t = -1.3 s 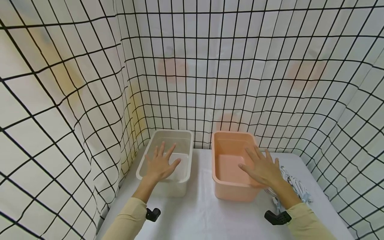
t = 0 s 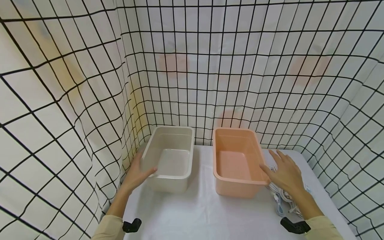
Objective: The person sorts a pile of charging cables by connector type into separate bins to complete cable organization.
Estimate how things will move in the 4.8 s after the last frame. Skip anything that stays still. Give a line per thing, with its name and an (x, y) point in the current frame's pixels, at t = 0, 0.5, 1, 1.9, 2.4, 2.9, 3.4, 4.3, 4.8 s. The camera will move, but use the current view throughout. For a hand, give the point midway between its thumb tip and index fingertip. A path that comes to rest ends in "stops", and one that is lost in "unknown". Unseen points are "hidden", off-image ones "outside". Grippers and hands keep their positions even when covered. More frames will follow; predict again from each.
light blue coiled cable with black tie: hidden hidden hidden (295, 188) (292, 187) (290, 187) (291, 184) (291, 176) (288, 166)
left hand: (153, 158) (150, 165) stops
right hand: (267, 157) (277, 160) (285, 166) (296, 186) (298, 191) (294, 187) (295, 185) (296, 176) (295, 168)

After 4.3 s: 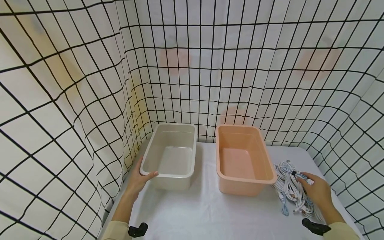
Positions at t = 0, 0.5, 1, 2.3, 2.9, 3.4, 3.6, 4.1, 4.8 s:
light blue coiled cable with black tie: (297, 175) (294, 165) (288, 159) (259, 144) (245, 142) (239, 138) (234, 137) (223, 137) (210, 135)
right hand: (302, 175) (301, 166) (295, 160) (265, 145) (252, 142) (245, 138) (241, 137) (229, 138) (217, 135)

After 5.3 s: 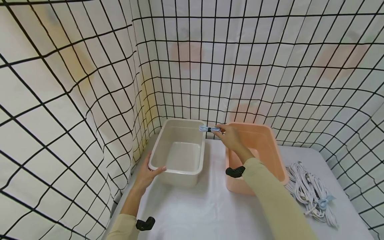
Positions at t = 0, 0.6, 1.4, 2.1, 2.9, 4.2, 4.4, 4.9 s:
light blue coiled cable with black tie: (209, 129) (198, 129) (189, 151) stops
right hand: (216, 130) (205, 129) (201, 122) (202, 128) (216, 129) (232, 138) (235, 139) (248, 145)

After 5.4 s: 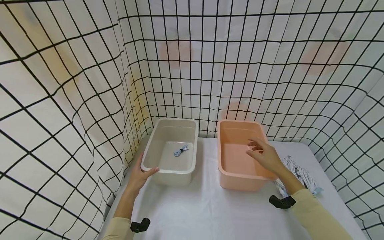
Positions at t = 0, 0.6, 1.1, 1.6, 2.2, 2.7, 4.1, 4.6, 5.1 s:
light blue coiled cable: (284, 199) (284, 199) (284, 199) (284, 199) (286, 200) (286, 200) (298, 187) (300, 176) (290, 161)
right hand: (249, 144) (267, 151) (281, 160) (287, 174) (283, 197) (289, 200) (298, 185) (300, 175) (292, 161)

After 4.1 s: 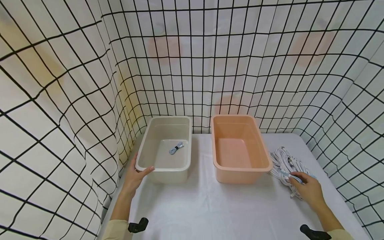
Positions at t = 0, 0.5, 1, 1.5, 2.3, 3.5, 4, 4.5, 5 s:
light blue coiled cable: (291, 177) (292, 167) (283, 152) (260, 141) (227, 130) (186, 124) (174, 130) (180, 152) (180, 152)
right hand: (291, 175) (293, 165) (284, 152) (263, 141) (230, 131) (190, 124) (180, 116) (184, 118) (187, 120)

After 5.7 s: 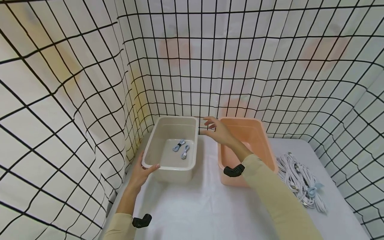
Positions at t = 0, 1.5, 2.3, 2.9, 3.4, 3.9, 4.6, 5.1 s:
light blue bundled cable with blue tie: (314, 190) (314, 190) (314, 190) (314, 190) (314, 190) (314, 190) (316, 188) (311, 181)
right hand: (205, 125) (246, 129) (277, 139) (300, 151) (311, 167) (317, 181) (319, 187) (318, 186)

